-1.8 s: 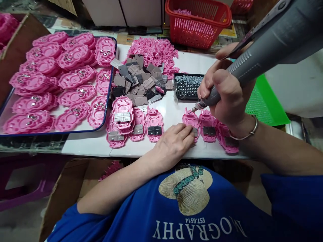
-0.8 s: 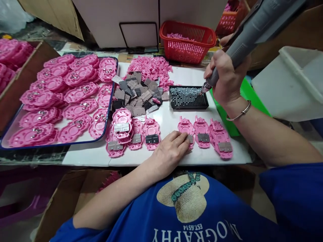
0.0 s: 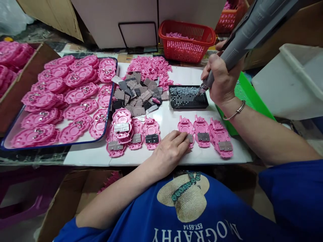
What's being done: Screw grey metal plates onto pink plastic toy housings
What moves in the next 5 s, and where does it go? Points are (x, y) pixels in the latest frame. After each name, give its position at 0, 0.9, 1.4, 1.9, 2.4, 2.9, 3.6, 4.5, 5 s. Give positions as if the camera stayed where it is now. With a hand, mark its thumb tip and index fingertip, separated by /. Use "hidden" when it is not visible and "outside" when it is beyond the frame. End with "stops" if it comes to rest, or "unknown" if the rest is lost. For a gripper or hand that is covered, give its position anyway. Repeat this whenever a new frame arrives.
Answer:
grey electric screwdriver: (245, 37) (238, 72) (292, 57) (263, 44) (246, 37) (239, 45) (249, 47) (226, 74) (245, 58)
pink housing with grey plate: (186, 130) (186, 131) (189, 129) (212, 127) stops
pink housing with black plate: (151, 134) (151, 134) (151, 134) (151, 134) (171, 133) (184, 132) stops
left hand: (190, 148)/(192, 141) (191, 148)/(191, 142) (193, 147)/(194, 142) (188, 147)/(188, 134) (172, 147)/(175, 138) (184, 148)/(187, 139) stops
right hand: (209, 56)/(216, 50) (197, 94)/(202, 82) (272, 56)/(250, 60) unknown

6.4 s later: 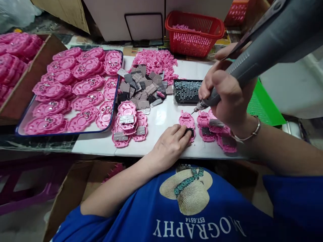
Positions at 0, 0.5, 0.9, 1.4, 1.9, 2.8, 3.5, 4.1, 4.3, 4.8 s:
grey electric screwdriver: (260, 55) (243, 63) (279, 46) (247, 114) stops
pink housing with grey plate: (216, 123) (216, 123) (216, 123) (216, 123) (218, 118) (200, 137) hidden hidden hidden hidden
pink housing with black plate: (187, 126) (187, 126) (187, 126) (211, 120) (200, 123) hidden hidden hidden hidden hidden
bunch of pink housings with plates: (217, 132) (217, 132) (217, 132) (217, 132) (208, 129) (199, 135) (196, 143) (193, 155) (188, 162) (92, 197)
left hand: (188, 141)/(191, 132) (189, 141)/(192, 133) (190, 141)/(191, 134) (212, 138)/(216, 127) (211, 134)/(202, 110) unknown
right hand: (213, 70)/(219, 56) (197, 84)/(205, 76) (214, 72)/(219, 58) (264, 142)/(308, 121) (205, 147)/(212, 127) (214, 145)/(224, 124) (197, 140)/(208, 115) (192, 163)/(202, 134) (187, 175)/(192, 140) (78, 206)/(84, 164)

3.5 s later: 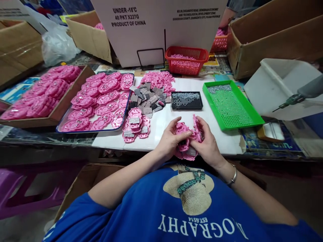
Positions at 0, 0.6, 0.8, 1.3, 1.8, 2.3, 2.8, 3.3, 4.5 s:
bunch of pink housings with plates: (188, 139) (185, 148) (181, 152) (112, 175) (106, 190) (113, 194) stops
pink housing with silver-grey plate: (135, 118) (135, 118) (135, 118) (135, 118) (135, 118) (133, 120) (144, 114) (183, 129) (200, 125)
pink housing with black plate: hidden hidden hidden hidden hidden hidden (135, 122) (135, 122) (185, 127)
pink housing with grey plate: (144, 127) (144, 127) (144, 127) (144, 127) (144, 127) (144, 127) (144, 127) (144, 127) (154, 129)
pink housing with grey plate: (129, 133) (129, 133) (129, 133) (129, 133) (129, 133) (129, 135) (131, 132) (130, 132) (139, 130)
left hand: (192, 133)/(181, 117) (187, 162)/(175, 130) (182, 178)/(181, 143) (105, 190)/(113, 166) (105, 183)/(103, 183) (124, 142)/(122, 131) (132, 139)/(132, 129) (131, 139)/(132, 128) (151, 140)/(152, 132)
right hand: (188, 137)/(196, 117) (183, 154)/(191, 131) (179, 163)/(183, 135) (95, 183)/(100, 155) (99, 190)/(98, 186) (139, 130)/(133, 116) (147, 126)/(141, 113) (172, 132)/(169, 125) (184, 138)/(181, 129)

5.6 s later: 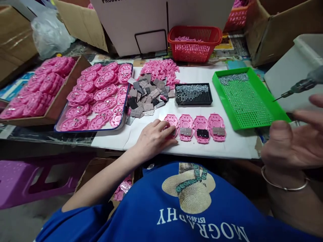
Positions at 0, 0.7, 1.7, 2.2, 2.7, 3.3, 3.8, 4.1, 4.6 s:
small pink plastic pin: hidden hidden hidden hidden (166, 29) (185, 99) (175, 103) (175, 106) (172, 110)
left hand: (177, 141)/(175, 129) (190, 124)/(189, 119) (189, 132)/(185, 129) (188, 128)/(184, 128) (168, 95)/(171, 90) (189, 98)/(185, 96) (178, 101)/(178, 104) (179, 101)/(176, 109) (175, 107)/(173, 118)
right hand: (242, 129)/(236, 111) (156, 22)/(154, 29) (200, 12)/(196, 29) unknown

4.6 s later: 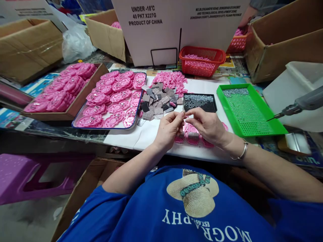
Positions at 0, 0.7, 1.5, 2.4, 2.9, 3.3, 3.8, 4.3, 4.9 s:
small pink plastic pin: (184, 114) (184, 116) (180, 119) (173, 123) stops
left hand: (188, 111)/(184, 121) (186, 110)/(187, 122) (180, 149)/(182, 142) (178, 148)/(178, 142) (179, 150)/(179, 143) (182, 150)/(181, 143) (180, 150)/(180, 142) stops
right hand: (185, 118)/(186, 117) (185, 120)/(184, 116) (181, 121)/(181, 121) (175, 123)/(175, 123) unknown

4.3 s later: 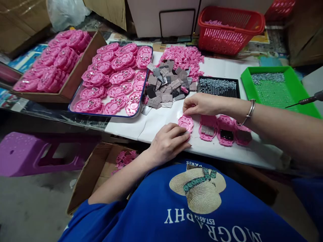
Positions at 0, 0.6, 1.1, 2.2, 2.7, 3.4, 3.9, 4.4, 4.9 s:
small pink plastic pin: hidden hidden hidden (195, 112) (195, 112) (192, 108) (220, 123) (232, 121) (218, 112)
left hand: (191, 145)/(191, 137) (190, 145)/(190, 137) (190, 145)/(190, 137) (189, 144)/(191, 136) (188, 145)/(190, 135) (188, 142)/(191, 136) (228, 126)/(221, 135) (243, 125)/(237, 135) (213, 145)/(215, 136)
right hand: (185, 114)/(185, 115) (185, 113)/(186, 114) (182, 113)/(186, 114) (231, 15)/(219, 18) unknown

